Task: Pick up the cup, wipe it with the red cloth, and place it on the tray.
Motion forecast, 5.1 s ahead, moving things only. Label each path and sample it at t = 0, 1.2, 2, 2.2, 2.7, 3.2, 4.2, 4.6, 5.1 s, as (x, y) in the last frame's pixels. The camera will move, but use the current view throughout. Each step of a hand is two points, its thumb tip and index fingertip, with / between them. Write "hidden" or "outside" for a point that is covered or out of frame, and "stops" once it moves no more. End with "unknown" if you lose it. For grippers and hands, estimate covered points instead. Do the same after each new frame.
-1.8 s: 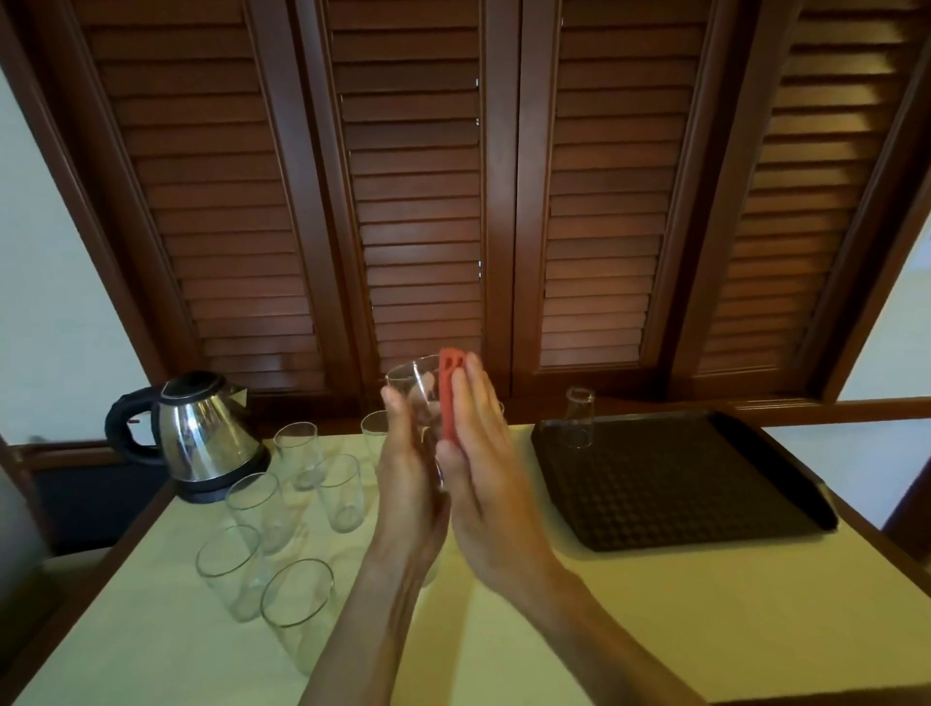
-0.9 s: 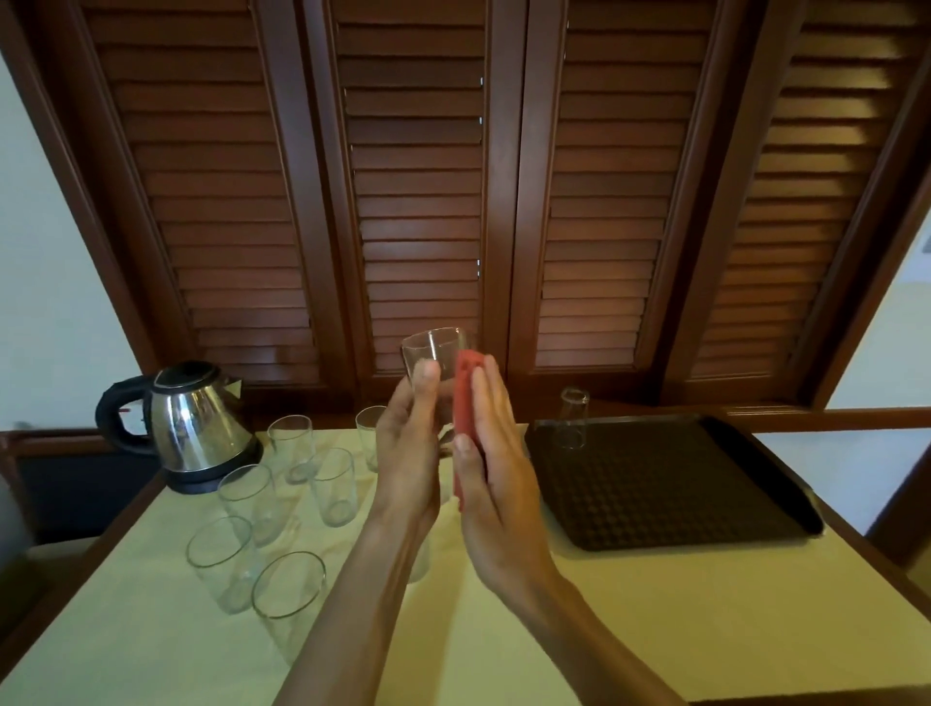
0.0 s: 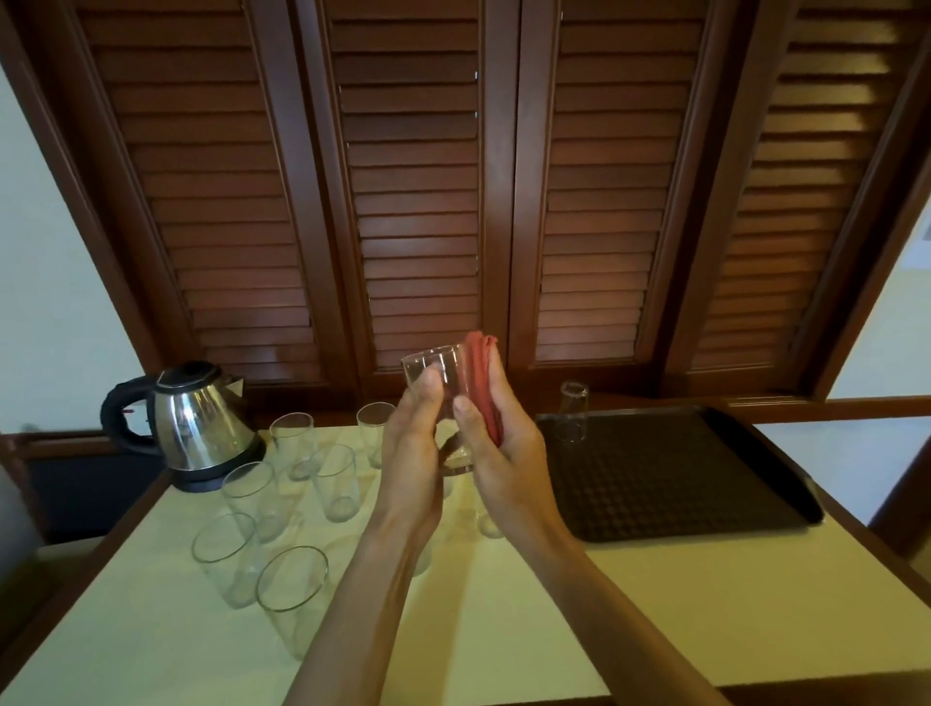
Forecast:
clear drinking glass: (444, 408) (437, 409) (445, 411) (433, 400) (449, 415) (425, 397) (436, 407) (434, 407) (456, 439)
red cloth: (482, 386) (462, 381) (480, 389) (460, 391) (483, 392) (464, 416) (470, 445) (474, 435) (491, 441)
left hand: (434, 371)/(469, 365) (436, 377)/(457, 374) (432, 366)/(466, 372) (449, 370)/(458, 370) (434, 393)/(467, 382) (422, 365)/(447, 373) (433, 364)/(454, 375) (432, 358)/(457, 373) (470, 409)/(473, 396)
right hand: (459, 403)/(489, 344) (475, 403)/(479, 352) (492, 392)/(500, 346) (470, 414)/(475, 365) (493, 386)/(503, 342) (471, 426)/(475, 378) (480, 424)/(474, 385) (483, 419)/(474, 378) (507, 408)/(487, 383)

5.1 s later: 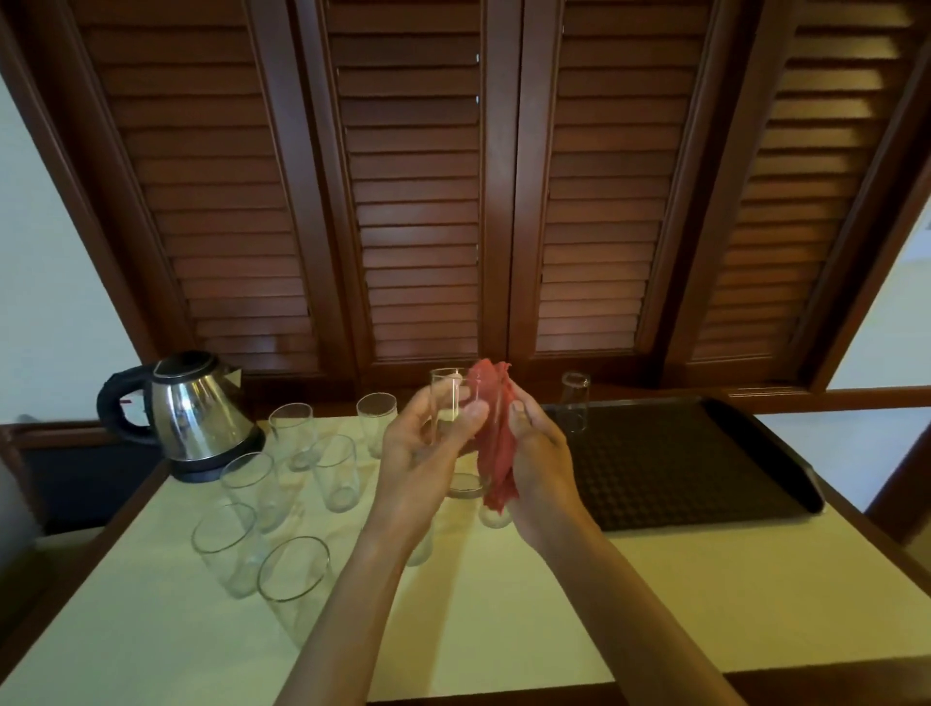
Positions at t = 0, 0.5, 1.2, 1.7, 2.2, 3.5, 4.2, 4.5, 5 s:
clear drinking glass: (460, 429) (457, 400) (454, 397) (446, 400) (480, 407) (455, 424) (427, 401) (434, 410) (441, 426)
red cloth: (495, 431) (506, 439) (498, 460) (499, 456) (513, 402) (454, 356) (433, 403) (441, 394) (449, 384)
left hand: (473, 399)/(476, 385) (469, 378)/(428, 341) (480, 405)/(428, 357) (458, 438)/(414, 400) (498, 440)/(467, 419) (447, 400)/(477, 383) (407, 402)/(450, 382) (426, 395)/(454, 378) (476, 473)/(457, 426)
right hand: (511, 398)/(490, 373) (532, 415)/(511, 389) (523, 427)/(503, 407) (525, 422)/(513, 386) (533, 392)/(540, 356) (471, 409)/(449, 350) (460, 446)/(441, 393) (465, 429)/(451, 375) (484, 405)/(455, 366)

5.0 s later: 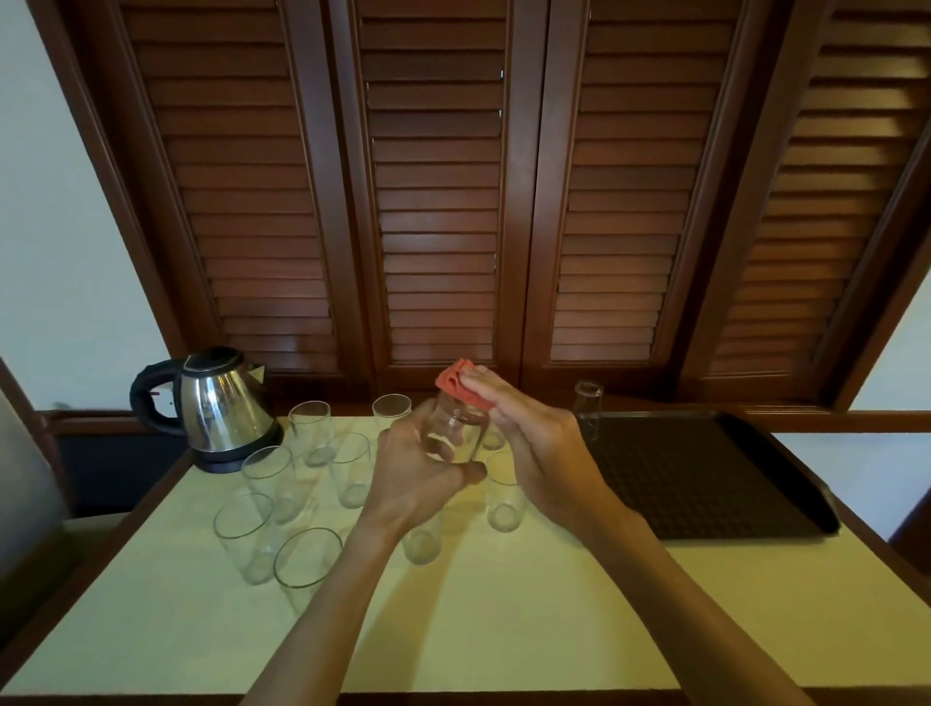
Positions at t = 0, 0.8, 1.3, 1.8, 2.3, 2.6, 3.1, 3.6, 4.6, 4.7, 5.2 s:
clear drinking glass: (454, 426) (451, 412) (452, 424) (470, 428) (451, 395) (434, 388) (442, 413) (462, 399) (460, 402) (467, 401) (472, 429)
red cloth: (463, 386) (470, 383) (457, 391) (463, 389) (479, 395) (474, 402) (499, 434) (479, 451) (551, 504) (566, 472) (479, 390)
left hand: (486, 473)/(470, 427) (482, 455)/(465, 412) (480, 463)/(462, 424) (495, 476)/(488, 432) (456, 378)/(477, 375) (425, 360)/(469, 375) (443, 376)/(464, 394) (463, 376)/(488, 393) (460, 368)/(473, 379) (457, 363)/(474, 371) (448, 377)/(507, 378)
right hand: (496, 407)/(469, 369) (504, 402)/(480, 365) (493, 413)/(466, 378) (499, 399)/(472, 367) (493, 427)/(485, 379) (495, 431)/(485, 383) (502, 453)/(513, 399) (486, 488)/(444, 402) (562, 533)/(536, 450) (556, 501)/(562, 416) (478, 425)/(489, 358)

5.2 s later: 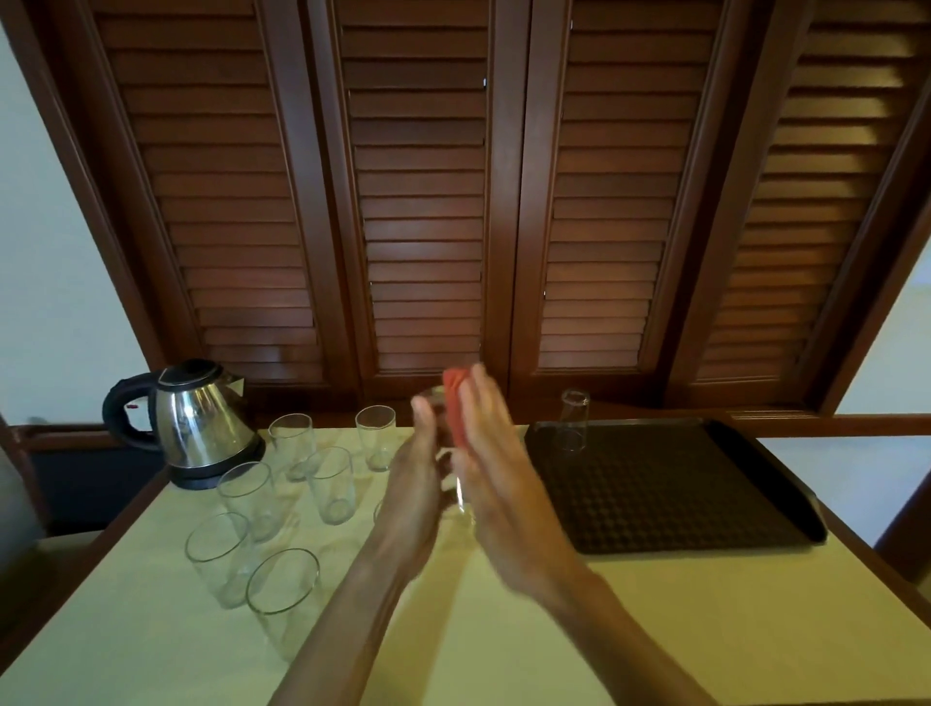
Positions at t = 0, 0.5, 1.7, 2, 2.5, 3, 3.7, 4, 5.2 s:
clear drinking glass: (448, 448) (475, 473) (550, 453) (594, 429) (590, 439) (586, 447) stops
red cloth: (455, 408) (498, 427) (676, 524) (675, 530) (677, 531) (677, 532) (678, 529) (673, 533) (469, 395)
clear drinking glass: (490, 505) (490, 505) (490, 505) (490, 505) (490, 505) (490, 505) (490, 505) (490, 509) (440, 394)
left hand: (424, 393)/(486, 393) (497, 516)/(497, 455) (566, 445)/(563, 435) (615, 438)/(588, 407) (612, 448)/(581, 417) (612, 459)/(574, 428) (585, 450)/(560, 423) (521, 525)/(499, 454) (433, 372)/(479, 359)
right hand: (453, 444)/(466, 374) (477, 464)/(465, 391) (654, 532)/(626, 492) (648, 543)/(626, 509) (648, 538)/(629, 508) (646, 542)/(630, 510) (646, 536)/(631, 506) (650, 547)/(626, 511) (452, 413)/(467, 344)

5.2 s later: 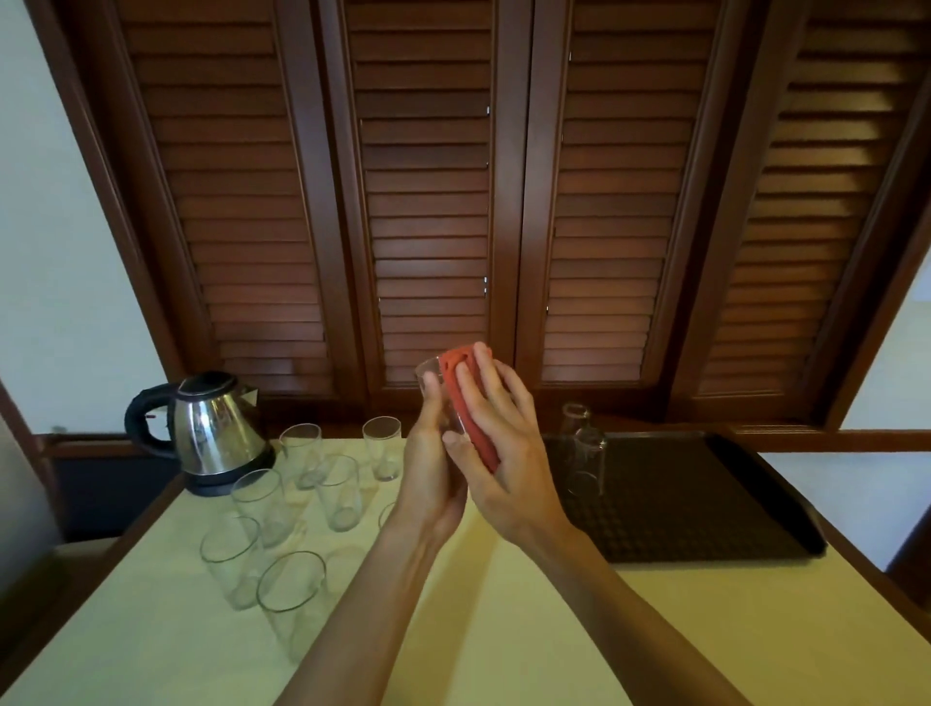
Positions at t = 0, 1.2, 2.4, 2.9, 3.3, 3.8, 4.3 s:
red cloth: (467, 403) (445, 403) (454, 387) (453, 392) (480, 395) (470, 403) (486, 387)
clear drinking glass: (441, 403) (427, 393) (442, 395) (436, 395) (451, 404) (439, 395) (462, 434)
left hand: (434, 382)/(478, 371) (411, 365)/(473, 369) (435, 367)/(476, 368) (428, 376)/(461, 365) (440, 371)/(471, 369) (437, 360)/(464, 363) (450, 391)/(484, 386)
right hand: (450, 420)/(465, 356) (440, 435)/(453, 372) (454, 412)/(464, 356) (444, 409)/(464, 349) (464, 402)/(488, 352) (454, 411)/(480, 357) (480, 394)/(506, 343)

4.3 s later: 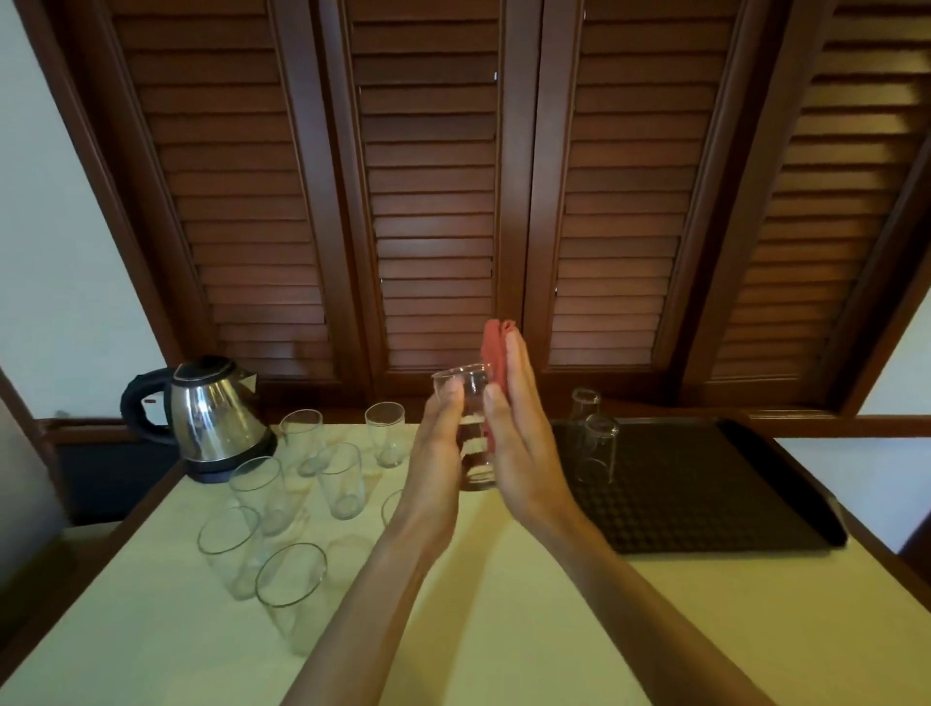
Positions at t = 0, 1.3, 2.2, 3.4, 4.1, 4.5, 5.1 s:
red cloth: (495, 374) (452, 425) (446, 425) (456, 409) (488, 408) (471, 381) (487, 386)
clear drinking glass: (468, 425) (439, 400) (429, 392) (437, 390) (454, 406) (446, 403) (451, 398)
left hand: (455, 379)/(492, 372) (420, 352)/(468, 366) (411, 364)/(457, 365) (417, 363)/(464, 357) (420, 368)/(469, 359) (441, 369)/(474, 358) (463, 366)/(477, 347)
right hand: (488, 382)/(516, 326) (447, 446)/(463, 375) (451, 442)/(460, 377) (454, 428)/(466, 362) (486, 399)/(512, 343) (472, 390)/(498, 334) (487, 392)/(515, 334)

